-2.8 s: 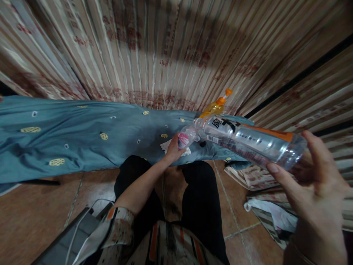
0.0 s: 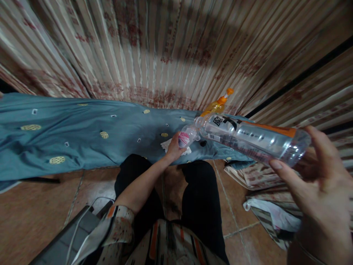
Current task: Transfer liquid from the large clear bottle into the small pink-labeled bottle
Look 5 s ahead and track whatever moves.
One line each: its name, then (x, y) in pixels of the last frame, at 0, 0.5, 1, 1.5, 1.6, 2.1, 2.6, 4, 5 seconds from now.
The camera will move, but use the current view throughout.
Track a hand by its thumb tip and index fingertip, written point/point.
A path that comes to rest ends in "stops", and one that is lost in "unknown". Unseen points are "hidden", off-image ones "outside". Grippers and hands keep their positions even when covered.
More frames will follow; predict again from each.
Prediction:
large clear bottle with orange and white label: (251, 138) (251, 138) (251, 137) (251, 137) (251, 137) (252, 136) (252, 135) (252, 133) (252, 130)
right hand: (256, 164)/(302, 127) (257, 162)/(299, 127) (257, 162)/(300, 125) (258, 161)/(307, 121) (257, 160)/(307, 121) (258, 160)/(307, 120) (258, 160)/(306, 119) (256, 159)/(301, 116) (260, 156)/(302, 109)

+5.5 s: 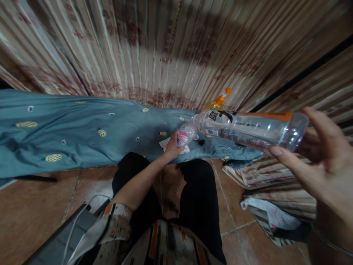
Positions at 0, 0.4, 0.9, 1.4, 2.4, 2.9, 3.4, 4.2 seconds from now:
large clear bottle with orange and white label: (249, 128) (248, 128) (250, 128) (250, 127) (250, 121) (250, 119) (247, 115) (246, 111)

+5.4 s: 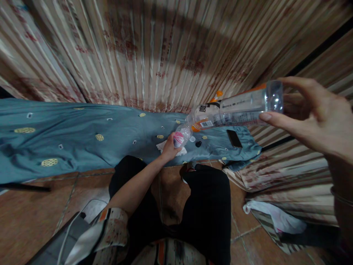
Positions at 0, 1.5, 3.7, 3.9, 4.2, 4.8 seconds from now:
large clear bottle with orange and white label: (234, 110) (198, 161) (148, 125) (150, 125) (153, 124) (153, 124)
small pink-labeled bottle: (181, 138) (172, 139) (174, 140) (174, 140) (174, 140) (175, 137)
black bottle cap: (198, 144) hidden (199, 145) (201, 145) (203, 138) (188, 123)
left hand: (180, 149)/(177, 133) (174, 147)/(163, 130) (155, 141)/(141, 133) unknown
right hand: (253, 119)/(267, 85) (204, 182)/(192, 180) (191, 147)/(194, 142) (193, 146)/(196, 142) (193, 140)/(195, 136) (184, 126)/(181, 127)

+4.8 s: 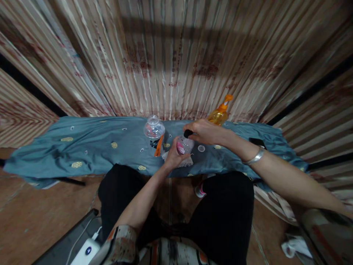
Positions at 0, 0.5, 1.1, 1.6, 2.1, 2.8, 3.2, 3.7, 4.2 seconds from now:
right hand: (188, 136)/(185, 136) (189, 137)/(184, 135) (182, 139)/(184, 133) (181, 137)/(183, 133) (182, 134)/(181, 132) (177, 141)/(179, 133) (179, 140)/(180, 133) (178, 140)/(180, 132) (180, 134)/(180, 128)

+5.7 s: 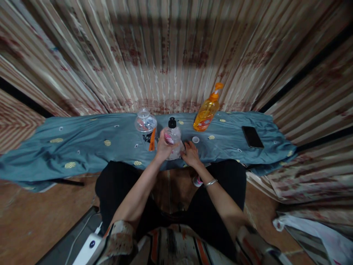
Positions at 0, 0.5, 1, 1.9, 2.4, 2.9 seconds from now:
white tissue: (176, 152) (184, 150) (181, 144) (176, 131) stops
right hand: (176, 150)/(180, 143) (186, 139)/(188, 137) unknown

